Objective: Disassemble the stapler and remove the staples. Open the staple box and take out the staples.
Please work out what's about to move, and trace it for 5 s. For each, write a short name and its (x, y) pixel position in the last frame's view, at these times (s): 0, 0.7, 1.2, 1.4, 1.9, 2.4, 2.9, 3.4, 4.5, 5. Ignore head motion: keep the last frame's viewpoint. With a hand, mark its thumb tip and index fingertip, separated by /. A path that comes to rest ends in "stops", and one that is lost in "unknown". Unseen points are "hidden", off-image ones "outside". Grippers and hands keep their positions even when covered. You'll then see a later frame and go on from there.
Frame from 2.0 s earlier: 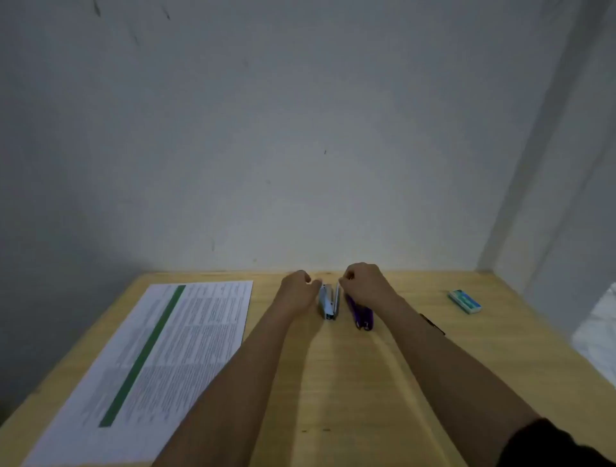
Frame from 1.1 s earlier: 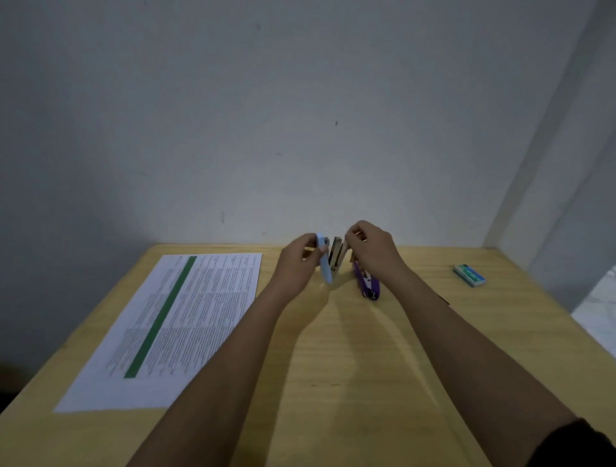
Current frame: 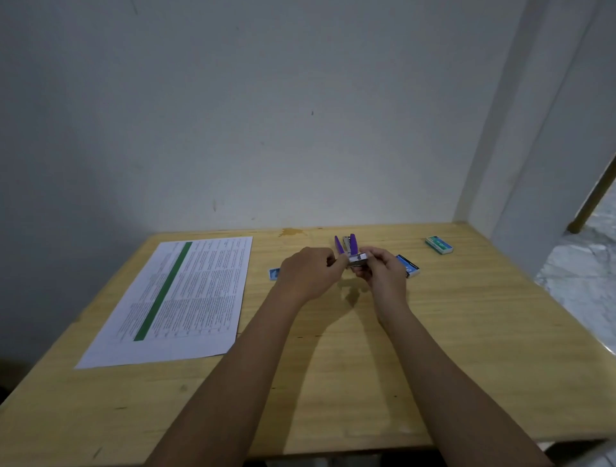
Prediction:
light blue stapler: (346, 260) (341, 261) (341, 256) (332, 254) (311, 264) (320, 268) (319, 272) (296, 284) stops
blue and black staple box: (407, 266) (407, 266) (407, 266) (407, 266) (407, 266) (407, 266) (401, 265) (404, 309) stops
left hand: (343, 252)/(327, 273) (342, 261)/(331, 273) (335, 258)/(331, 247) (330, 257)/(323, 246) (323, 259)/(306, 282) (306, 270)/(306, 267) (310, 275)/(313, 266) (387, 294)/(380, 299) (388, 305)/(396, 288) (395, 310)/(391, 291)
right hand: (367, 253)/(360, 250) (362, 252)/(353, 249) (369, 263)/(353, 257) (370, 263)/(353, 258) (356, 279)/(356, 280) (358, 276)/(357, 275) (400, 268)/(405, 256) (406, 316)/(402, 297) (412, 314)/(408, 300) (423, 311)/(419, 308)

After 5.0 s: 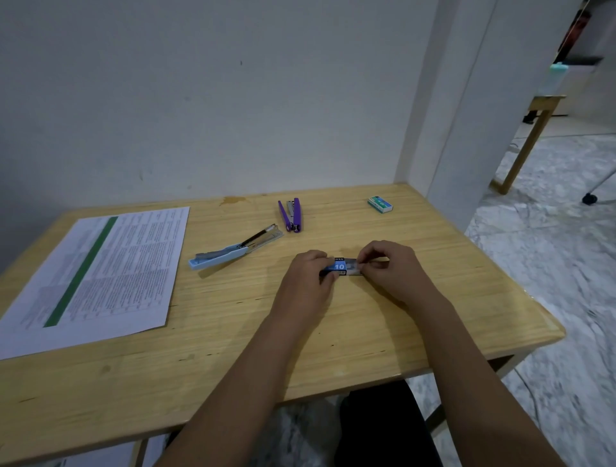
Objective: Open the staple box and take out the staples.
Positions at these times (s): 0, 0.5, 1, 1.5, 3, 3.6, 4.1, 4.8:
blue and black staple box: (340, 267) (337, 268) (339, 267) (339, 268) (333, 268) (325, 269) stops
long strip of staples: hidden hidden (355, 263) (367, 252) (360, 249) (364, 260) hidden hidden
right hand: (362, 265)/(358, 263) (352, 264)/(349, 267) (362, 264)/(357, 261) (371, 255)/(363, 248) (362, 251)/(358, 250) (369, 260)/(365, 255) (334, 271)/(335, 258) (340, 271)/(338, 263)

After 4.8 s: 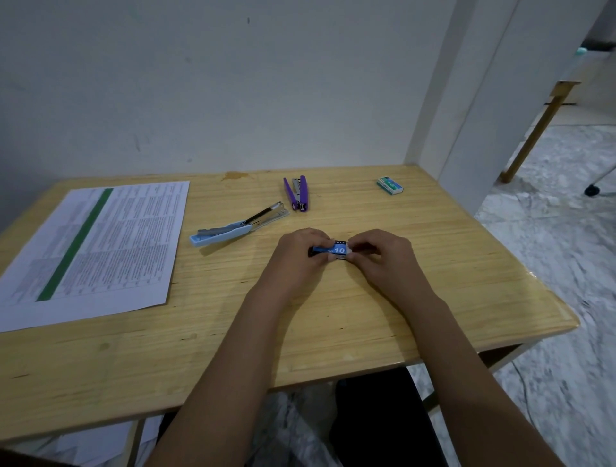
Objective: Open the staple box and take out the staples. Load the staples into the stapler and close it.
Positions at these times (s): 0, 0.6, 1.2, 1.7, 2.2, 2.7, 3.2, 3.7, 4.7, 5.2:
light blue stapler: (239, 227) (239, 227) (260, 216) (269, 216) (282, 222) (285, 225) (303, 232) (302, 237) (305, 235) (299, 224)
blue and black staple box: (332, 249) (331, 249) (335, 215) stops
long strip of staples: hidden hidden hidden hidden hidden hidden (318, 223) (308, 235) (314, 233) (310, 221)
left hand: (334, 253)/(333, 236) (328, 246)/(325, 230) (246, 220)/(253, 219) (256, 219)/(258, 211) (290, 217)/(279, 238) (302, 216)/(279, 244) (300, 231)/(295, 249) (298, 234)/(300, 251) (304, 232)/(302, 252) (307, 231)/(294, 247)
right hand: (349, 253)/(347, 244) (341, 256)/(345, 253) (334, 217)/(344, 213) (365, 233)/(367, 229) (338, 218)/(335, 214) (337, 217)/(336, 211) (321, 225)/(321, 216) (315, 235)/(310, 226) (314, 238)/(313, 219) (320, 217)/(317, 209)

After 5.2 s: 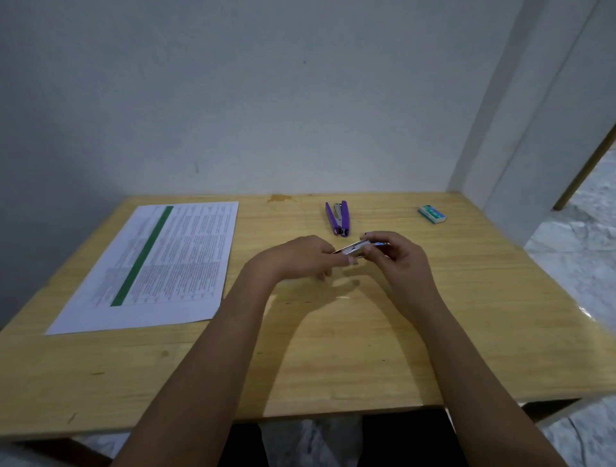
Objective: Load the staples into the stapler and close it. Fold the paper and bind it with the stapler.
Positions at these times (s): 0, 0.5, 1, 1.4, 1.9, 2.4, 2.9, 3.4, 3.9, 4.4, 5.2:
light blue stapler: (345, 251) (327, 246) (330, 245) (347, 235) (297, 249) (296, 244) (307, 226) (321, 226) (315, 220) (308, 235) (314, 242)
printed paper sheet with green stripe: (160, 257) (160, 257) (160, 257) (160, 257) (169, 260) (202, 266) (216, 233) (233, 249) (231, 263) (230, 260) (228, 254)
left hand: (351, 257)/(337, 272) (319, 234)/(305, 211) (323, 233)/(325, 213) (283, 236)/(288, 234) (152, 262)/(101, 267) (144, 256)/(146, 254) (162, 254)/(165, 236) (161, 237)/(186, 236) (134, 219)/(193, 236) (184, 241)/(181, 238) (178, 240)/(180, 235)
right hand: (364, 245)/(361, 237) (361, 237)/(359, 231) (337, 229)/(325, 227) (352, 212)/(343, 210) (284, 223)/(287, 231) (275, 222)/(284, 243) (280, 225)/(294, 220) (296, 209)/(297, 213) (286, 222)/(298, 211) (269, 245)/(291, 229) (279, 258)/(292, 241)

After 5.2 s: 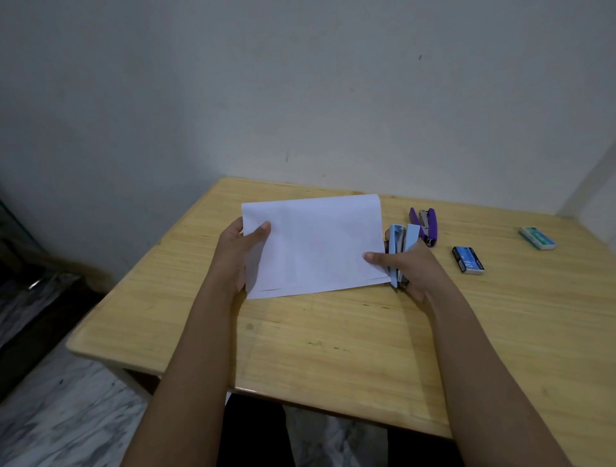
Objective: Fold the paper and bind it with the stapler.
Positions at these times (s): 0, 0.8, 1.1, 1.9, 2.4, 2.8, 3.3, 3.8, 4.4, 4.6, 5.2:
light blue stapler: (400, 248) (407, 252) (405, 251) (347, 200) (348, 193) (392, 203) (423, 206) (450, 229) (415, 217) (419, 236) (390, 255)
printed paper sheet with green stripe: (315, 246) (317, 244) (316, 244) (330, 269) (340, 265) (330, 263) (347, 257) (331, 233) (329, 196) (313, 192) (303, 182)
left hand: (272, 224)/(272, 219) (276, 232)/(270, 217) (275, 231)/(268, 216) (296, 234)/(290, 215) (321, 193)/(321, 201) (305, 199)/(304, 209) (291, 198)/(299, 196) (282, 216)/(286, 226) (341, 231)/(337, 223) (333, 223)/(325, 211) (330, 208)/(315, 196)
right hand: (363, 258)/(374, 243) (370, 260)/(385, 243) (368, 258)/(386, 242) (332, 213)/(333, 211) (339, 206)/(341, 207) (370, 212)/(386, 221) (392, 209)/(397, 218) (417, 207)/(416, 218) (384, 201)/(396, 212) (434, 194)/(403, 220) (375, 225)/(385, 232)

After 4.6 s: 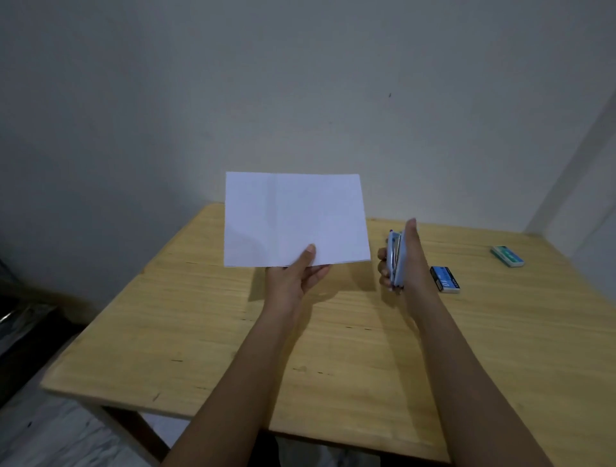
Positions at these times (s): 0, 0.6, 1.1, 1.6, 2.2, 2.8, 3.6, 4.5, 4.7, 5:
light blue stapler: (397, 258) (369, 278) (360, 280) (352, 278) (366, 269) (367, 270) (350, 280) (367, 271) (367, 272) (370, 275)
printed paper sheet with green stripe: (295, 220) (284, 211) (275, 212) (279, 210) (283, 205) (293, 203) (276, 212) (290, 209) (292, 209) (300, 209)
left hand: (315, 248)/(307, 237) (311, 234)/(296, 223) (304, 236)/(289, 226) (309, 234)/(299, 229) (310, 234)/(302, 228) (315, 235)/(309, 230) (330, 243)/(318, 240) (335, 252)/(324, 242) (337, 253)/(328, 245) (343, 255)/(336, 249)
right hand: (408, 219)/(381, 244) (354, 249)/(365, 255) (353, 259)/(351, 255) (348, 254)/(339, 255) (365, 240)/(352, 243) (366, 243)/(356, 245) (339, 254)/(331, 256) (361, 242)/(355, 248) (362, 241)/(356, 248) (361, 244)/(360, 248)

